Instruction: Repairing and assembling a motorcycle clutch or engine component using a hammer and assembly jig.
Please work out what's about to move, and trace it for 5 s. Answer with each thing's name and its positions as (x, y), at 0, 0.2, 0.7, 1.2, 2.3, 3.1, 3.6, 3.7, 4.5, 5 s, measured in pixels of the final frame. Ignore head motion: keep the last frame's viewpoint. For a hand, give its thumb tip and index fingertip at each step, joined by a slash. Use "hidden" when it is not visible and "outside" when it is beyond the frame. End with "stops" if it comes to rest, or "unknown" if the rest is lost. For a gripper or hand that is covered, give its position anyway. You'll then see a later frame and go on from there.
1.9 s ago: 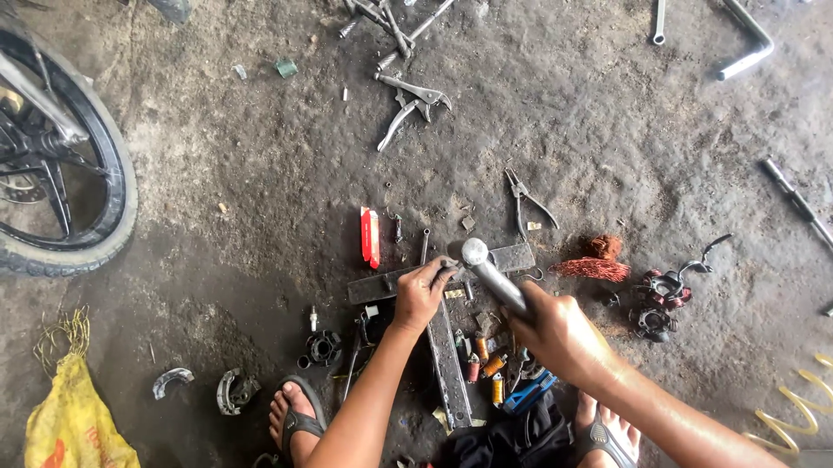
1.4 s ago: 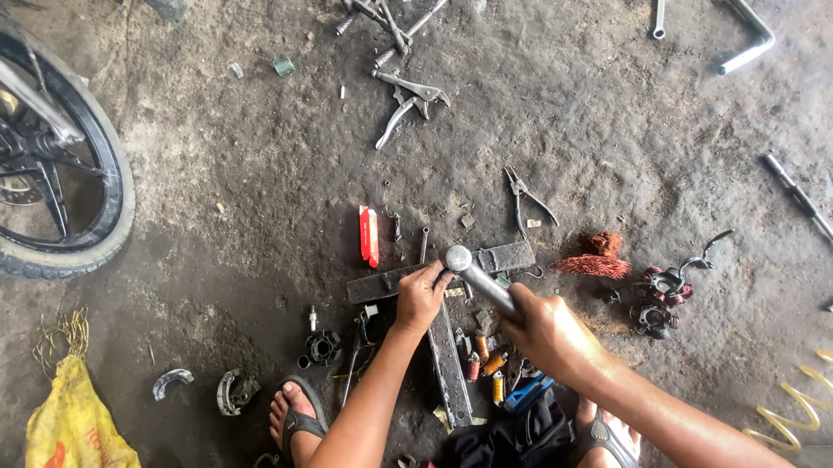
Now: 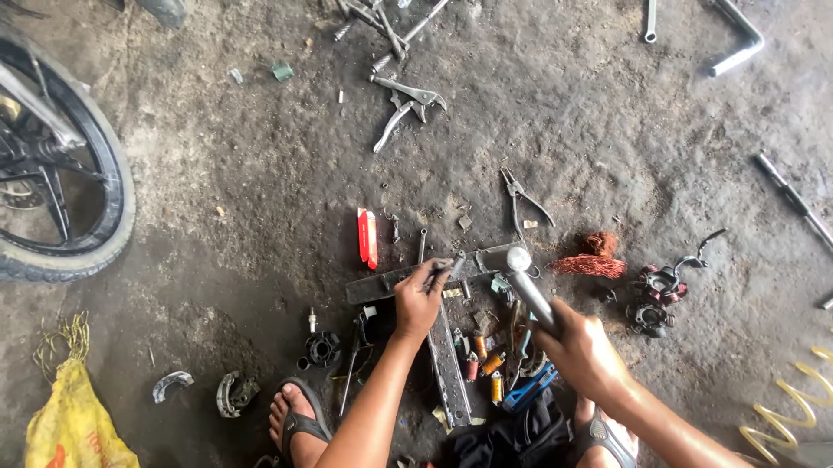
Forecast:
steel hammer: (534, 296) (530, 299) (514, 304) (492, 301) (494, 294) (483, 293) (496, 298) (494, 299) (496, 295) (491, 410)
small copper-wound coil: (465, 265) (465, 265) (465, 265) (465, 265) (465, 265) (465, 265) (465, 265) (465, 265) (465, 265) (441, 280)
small dark metal punch: (442, 265) (439, 264) (449, 268) hidden hidden hidden (422, 269) (417, 268) hidden hidden
left hand: (446, 269)/(444, 259) (447, 269)/(442, 258) (454, 272)/(446, 261) (453, 278)/(452, 259) (452, 275)/(445, 261) (453, 282)/(449, 273) (426, 269)/(428, 264) (414, 267)/(422, 260) (458, 294)/(454, 259) (458, 291)/(450, 268)
right hand: (535, 333)/(542, 319) (533, 335)/(541, 325) (521, 338)/(530, 329) (503, 335)/(518, 327) (508, 331)/(521, 324) (499, 330)/(513, 319) (512, 335)/(524, 325) (508, 334)/(522, 324) (507, 323)/(518, 317) (509, 425)/(516, 409)

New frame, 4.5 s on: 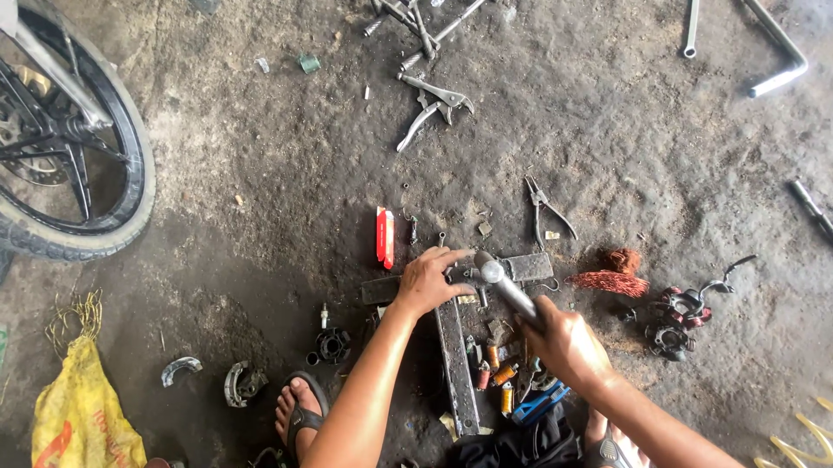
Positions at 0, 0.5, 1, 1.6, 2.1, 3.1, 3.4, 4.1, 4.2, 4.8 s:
steel hammer: (514, 295) (501, 411) hidden hidden hidden hidden hidden hidden hidden hidden
small copper-wound coil: (462, 273) (473, 274) (525, 309) outside outside (499, 393) (505, 323) (494, 286) (484, 280) (488, 279)
small dark metal punch: hidden hidden (475, 301) (482, 378) (450, 414) (436, 365) (453, 308) (467, 272) (471, 270) (475, 273)
left hand: (474, 292)/(471, 258) (475, 289)/(468, 266) (501, 312)/(501, 288) (497, 409)/(515, 376) (484, 444)/(475, 402) (472, 386)/(470, 360) (487, 318)/(480, 289) (477, 283)/(478, 265) (484, 282)/(482, 261) (489, 276)/(485, 263)
right hand: (523, 323)/(535, 318) (518, 427)/(527, 411) (592, 409)/(614, 400) (527, 392)/(512, 364) (496, 440)/(498, 411) (489, 374)/(484, 354) (503, 327)/(509, 296) (510, 318)/(508, 286) (516, 359)/(512, 351) (596, 418)/(603, 404)

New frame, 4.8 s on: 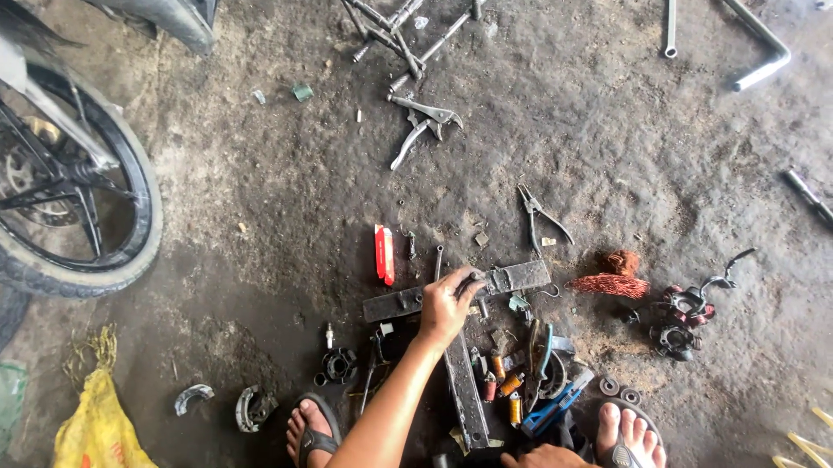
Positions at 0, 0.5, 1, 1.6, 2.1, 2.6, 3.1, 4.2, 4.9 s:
steel hammer: hidden (554, 439) (546, 320) (520, 292) (514, 295) (518, 288) (511, 293) (537, 299) (523, 323)
left hand: (483, 283)/(478, 270) (485, 287)/(481, 272) (482, 286)/(479, 271) (483, 286)/(479, 270) (480, 285)/(477, 272) (480, 283)/(478, 270) (480, 284)/(478, 271) (466, 274)/(467, 263) (467, 276)/(466, 268)
right hand: (607, 423)/(612, 408) outside/(569, 447) (555, 354)/(557, 341) (530, 326)/(543, 322) (529, 328)/(538, 320) (525, 327)/(536, 317) (526, 329)/(537, 320) (542, 335)/(550, 326) (538, 361)/(549, 351)

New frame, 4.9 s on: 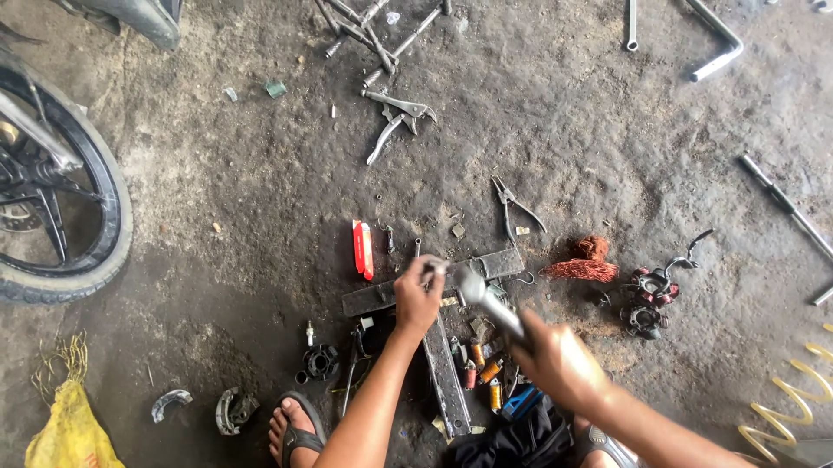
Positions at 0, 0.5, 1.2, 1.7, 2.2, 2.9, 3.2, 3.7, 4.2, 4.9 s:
small copper-wound coil: (457, 278) (459, 279) (464, 338) (345, 371) (363, 442) (373, 418) (376, 417) (369, 423) (366, 383) (359, 402)
left hand: (444, 269)/(443, 261) (461, 290)/(454, 276) (465, 348)/(455, 326) (343, 370)/(334, 344) (354, 447)/(347, 420) (354, 423)/(355, 409) (358, 417)/(358, 407) (345, 424)/(352, 404) (339, 389)/(342, 356) (327, 379)/(339, 370)
right hand: (516, 348)/(526, 338) (578, 399)/(598, 385) (480, 322)/(466, 312) (359, 359)/(358, 343) (381, 416)/(375, 395) (397, 389)/(382, 370) (404, 386)/(388, 360) (395, 393)/(378, 367) (364, 385)/(373, 352) (369, 400)/(362, 360)

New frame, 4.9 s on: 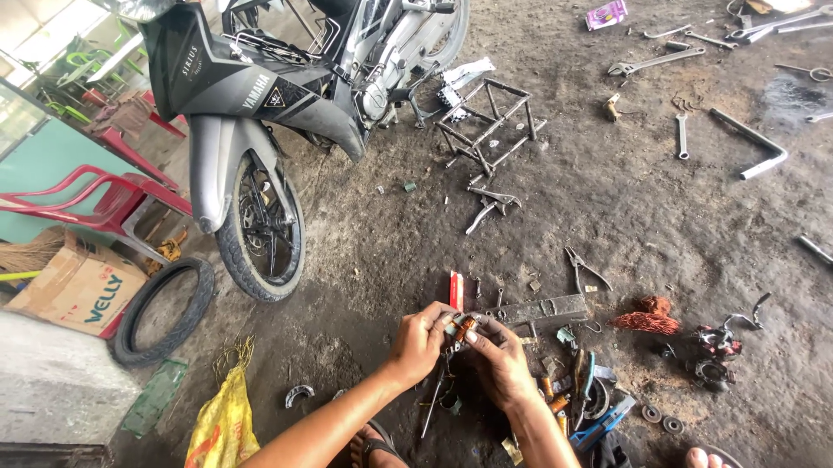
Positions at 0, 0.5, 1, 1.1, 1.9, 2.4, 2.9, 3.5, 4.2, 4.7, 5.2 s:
small copper-wound coil: (466, 329) (463, 332) (462, 333) (460, 332) (457, 334) (454, 332) (453, 335) (456, 331) (455, 329) stops
left hand: (447, 315)/(454, 314) (447, 318)/(454, 322) (444, 318)/(451, 319) (444, 319)/(450, 317) (443, 332)/(443, 335) (445, 330)/(443, 333) (447, 329)/(440, 332) (447, 332)/(440, 332) (440, 321)/(434, 323) (443, 333)/(433, 322) (438, 324)/(432, 320)
right hand: (471, 334)/(466, 318) (470, 336)/(459, 325) (468, 338)/(458, 322) (467, 336)/(458, 322) (462, 340)/(456, 326) (456, 340)/(451, 324) (454, 342)/(451, 323) (455, 334)/(457, 323) (461, 332)/(455, 321) (449, 332)/(445, 318) (453, 330)/(449, 319)

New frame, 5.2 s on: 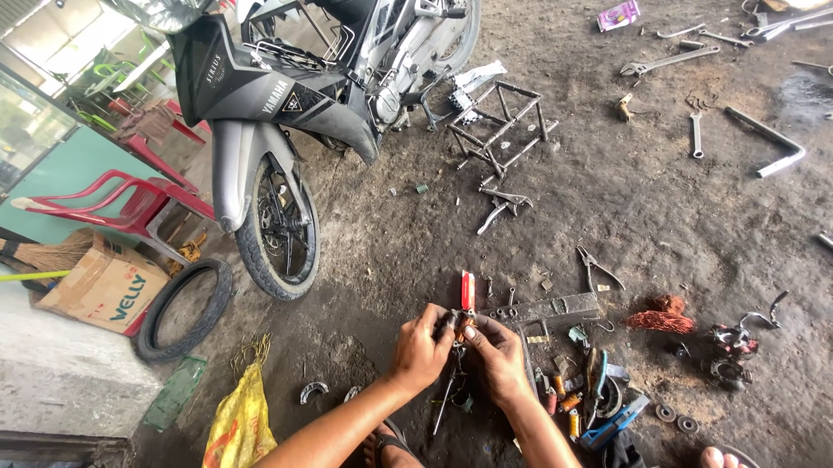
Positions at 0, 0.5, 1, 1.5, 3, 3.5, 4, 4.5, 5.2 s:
small copper-wound coil: (465, 326) (464, 325) (463, 321) (485, 313) (471, 329) (471, 330) (483, 324) (576, 338) (533, 352)
small dark metal punch: hidden hidden (446, 318) (420, 303) (448, 326) (448, 326) (456, 329) hidden hidden
left hand: (452, 325)/(446, 321) (453, 328)/(442, 318) (447, 325)/(438, 317) (426, 304)/(425, 301) (464, 328)/(467, 321) (461, 327)/(465, 319) (479, 340)/(471, 311) (490, 376)/(474, 372) (483, 409)/(474, 406)
right hand: (467, 331)/(463, 321) (461, 337)/(460, 317) (461, 335)/(467, 311) (488, 322)/(485, 298) (469, 342)/(477, 296) (470, 341)/(478, 298) (483, 333)/(487, 302) (572, 344)/(582, 332) (529, 358)/(534, 339)

